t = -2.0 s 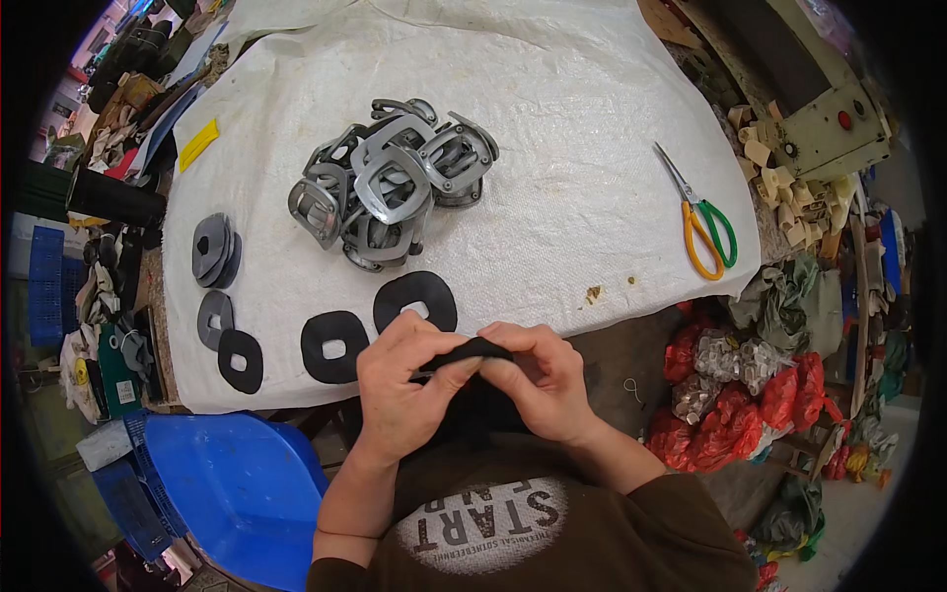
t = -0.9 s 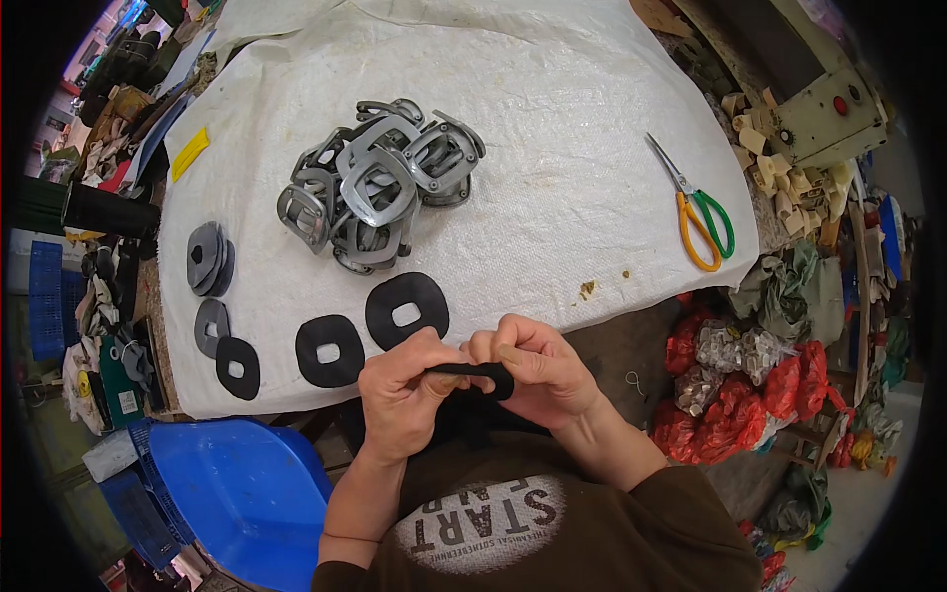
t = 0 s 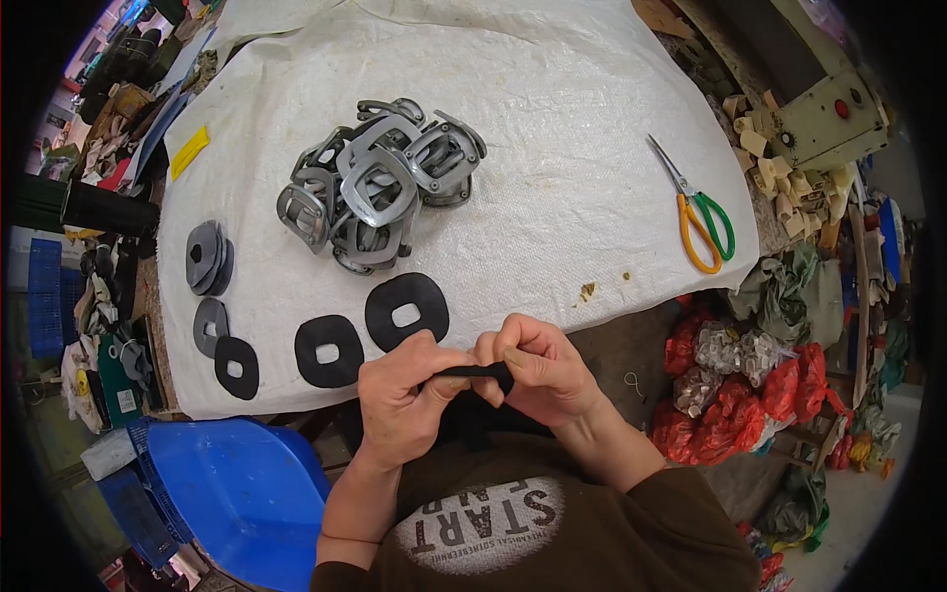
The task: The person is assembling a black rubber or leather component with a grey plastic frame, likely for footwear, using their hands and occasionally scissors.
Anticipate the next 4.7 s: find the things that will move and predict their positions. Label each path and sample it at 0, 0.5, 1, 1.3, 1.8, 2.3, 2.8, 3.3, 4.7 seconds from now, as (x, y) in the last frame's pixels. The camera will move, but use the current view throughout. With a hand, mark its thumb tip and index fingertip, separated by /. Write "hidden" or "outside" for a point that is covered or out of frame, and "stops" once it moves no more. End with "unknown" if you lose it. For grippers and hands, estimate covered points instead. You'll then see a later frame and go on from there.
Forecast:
black fabric-covered buckle: (471, 374) (467, 370) (469, 375) (475, 381) (473, 383) (483, 398) (485, 398) (466, 367) (471, 351)
left hand: (475, 376)/(473, 362) (470, 371)/(474, 363) (474, 377)/(478, 365) (473, 388)/(481, 371) (472, 391)/(479, 373) (483, 400)/(489, 385) (481, 397)/(483, 382) (473, 369)/(472, 363) (461, 351)/(460, 340)
right hand: (518, 350)/(512, 362) (521, 365)/(503, 364) (512, 370)/(510, 367) (516, 363)/(510, 368) (508, 369)/(507, 370) (506, 367)/(495, 365) (499, 373)/(485, 361) (498, 375)/(479, 351) (495, 361)/(487, 343)

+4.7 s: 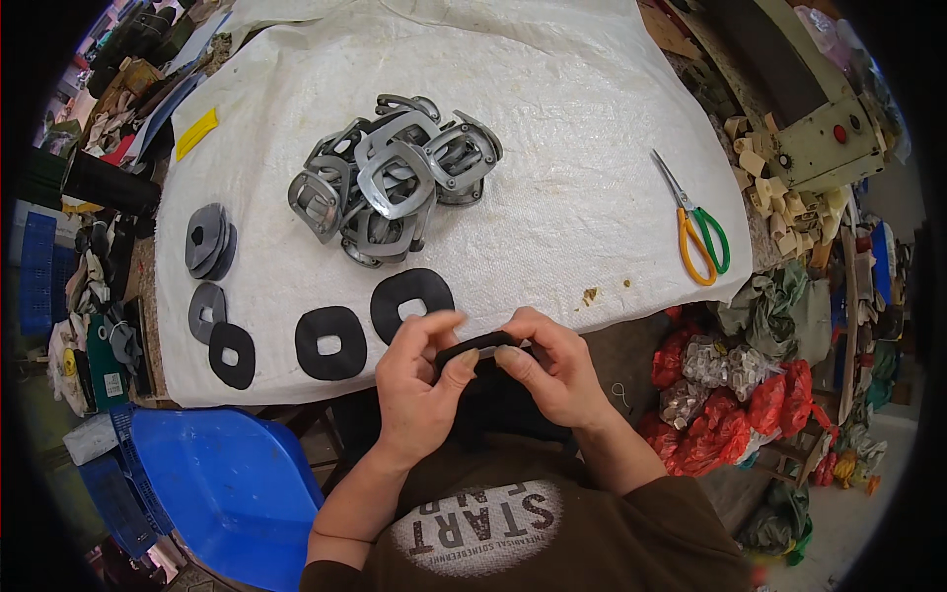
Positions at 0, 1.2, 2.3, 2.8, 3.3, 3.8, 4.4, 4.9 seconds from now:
black fabric-covered buckle: (479, 348) (448, 360) (454, 346) (456, 344) (447, 340) (438, 336) (450, 337) (452, 332)
left hand: (471, 346)/(469, 336) (429, 323)/(441, 310) (485, 353)/(461, 321) (480, 348)/(464, 323) (465, 341)/(460, 318) (465, 341)/(455, 317) (472, 341)/(466, 318) (471, 333)/(464, 317)
right hand: (503, 358)/(494, 341) (469, 390)/(472, 365) (474, 373)/(492, 357) (480, 389)/(493, 369) (477, 378)/(474, 343) (482, 373)/(485, 340) (470, 378)/(473, 338) (478, 370)/(479, 345)

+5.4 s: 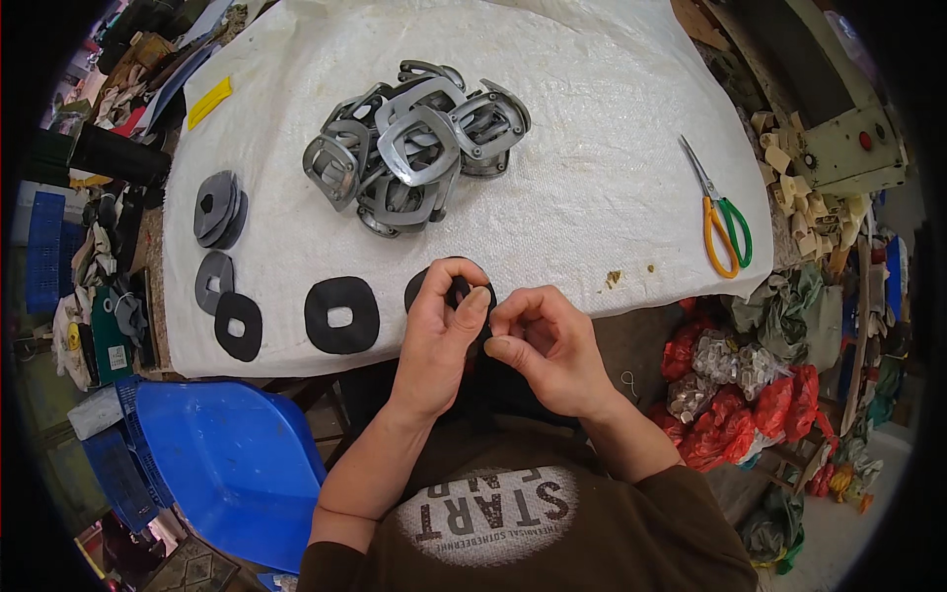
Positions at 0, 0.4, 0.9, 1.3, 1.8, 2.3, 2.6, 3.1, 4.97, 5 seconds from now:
black fabric-covered buckle: (468, 308) (461, 307) (468, 312) (469, 313) (470, 320) (462, 313) (518, 306) (492, 322) (441, 352) (437, 354)
left hand: (482, 294)/(480, 282) (473, 289)/(470, 282) (466, 286)/(477, 294) (439, 281)/(484, 296) (440, 272)/(472, 286) (421, 270)/(466, 277) (450, 294)/(485, 284) (508, 330)/(508, 311) (422, 342)/(445, 337) (414, 346)/(436, 339)
right hand: (491, 349)/(500, 316) (489, 338)/(505, 312) (479, 347)/(481, 340) (476, 331)/(467, 331) (481, 347)/(478, 343) (496, 346)/(483, 313) (537, 304)/(543, 296) (511, 331)/(518, 326) (475, 347)/(470, 338) (470, 351)/(462, 340)

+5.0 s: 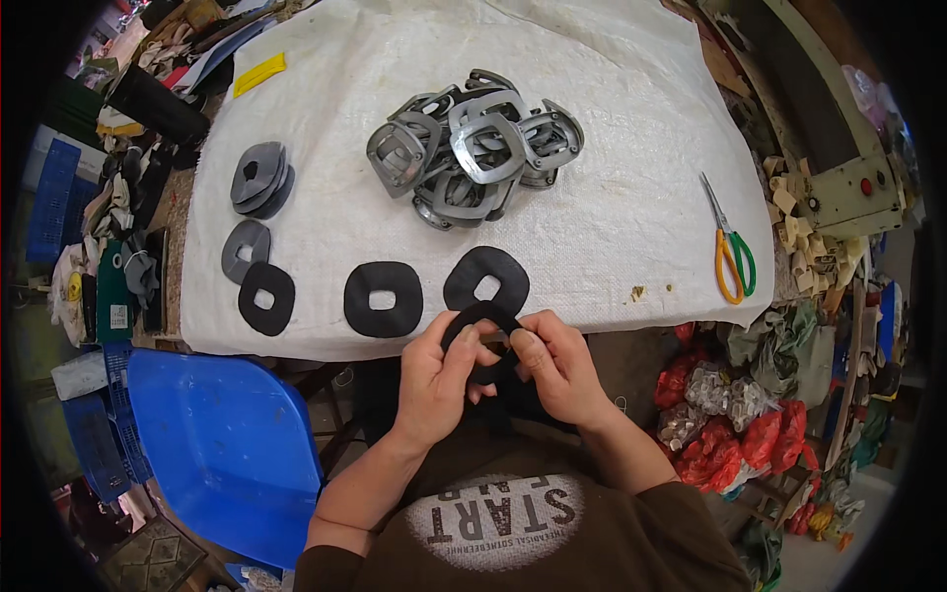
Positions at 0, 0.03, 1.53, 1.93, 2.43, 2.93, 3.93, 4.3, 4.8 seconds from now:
black fabric-covered buckle: (482, 342) (478, 343) (290, 413) stops
grey square buckle frame: hidden hidden (559, 209) (553, 277) (550, 285) (499, 290) (509, 285) (503, 286) (500, 287)
left hand: (469, 329)/(487, 329) (460, 333)/(478, 329) (462, 328)/(477, 306) (468, 315)/(481, 297) (474, 301)/(496, 269) (478, 295)/(484, 282) (462, 321)/(464, 304) (456, 325)/(460, 312) (456, 325)/(460, 311)
right hand: (517, 339)/(510, 332) (511, 343)/(503, 333) (596, 211)/(580, 196) (588, 271)/(575, 254) (583, 275)/(570, 260) (523, 317)/(531, 269) (524, 322)/(524, 268) (519, 323)/(515, 272) (517, 323)/(510, 275)

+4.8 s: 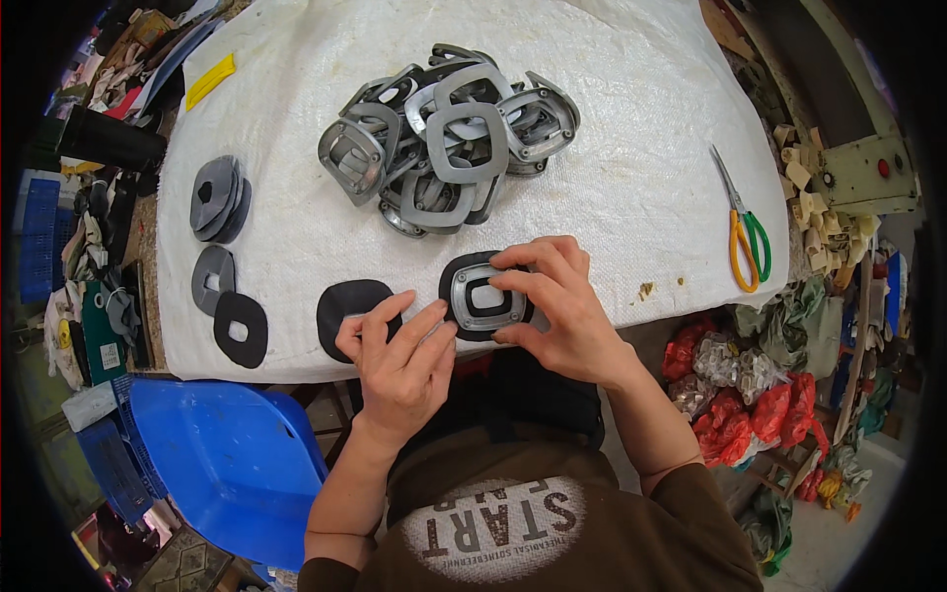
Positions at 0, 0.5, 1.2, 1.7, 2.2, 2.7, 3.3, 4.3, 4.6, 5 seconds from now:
black fabric square with hole: (484, 295) (484, 295) (485, 296) (486, 296) (507, 292) (494, 345) (483, 358) (500, 373) (490, 369) (499, 371)
grey square buckle frame: (488, 297) (487, 297) (488, 298) (489, 297) (510, 294) (497, 351) (485, 366) (501, 381) stops
right hand: (511, 334)/(499, 286) (511, 336)/(498, 284) (511, 339)/(504, 294) (511, 334)/(507, 284) (524, 336)/(536, 289) (514, 411)/(550, 325) (525, 355)/(520, 303) (563, 328)/(501, 313) (540, 365)/(519, 310) (516, 380)/(538, 316)

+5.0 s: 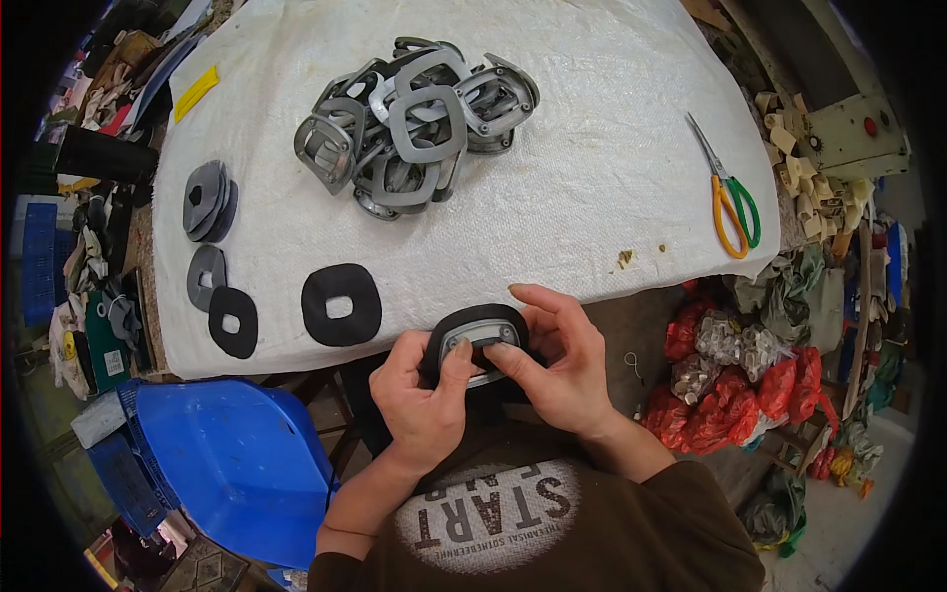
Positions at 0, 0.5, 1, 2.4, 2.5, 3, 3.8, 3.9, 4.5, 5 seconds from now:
black fabric square with hole: (476, 345) (456, 347) (486, 344) (494, 338) (479, 335) (471, 331) (470, 327) (472, 327) (460, 323) (468, 322)
grey square buckle frame: (479, 351) (457, 353) (489, 349) (497, 344) (482, 341) (474, 336) stops
scissors with yellow and green handles: (721, 179) (721, 179) (721, 179) (721, 179) (721, 179) (723, 173) (547, 385) (548, 385) (559, 385) (634, 176)
left hand: (464, 343)/(453, 357) (431, 336)/(427, 351) (479, 349)/(468, 351) (470, 349)/(484, 347) (457, 346)/(471, 344) (450, 342)/(461, 342) (445, 346)/(454, 336) (444, 347)/(454, 336) (435, 338)/(450, 337) (441, 340)/(458, 332)
right hand: (496, 354)/(514, 289) (566, 299)/(576, 262) (500, 346)/(505, 287) (542, 314)/(547, 289) (663, 244)/(676, 222) (744, 223)/(750, 186) (547, 435)/(542, 360) (546, 435)/(542, 360) (550, 443)/(549, 365) (635, 228)/(651, 184)

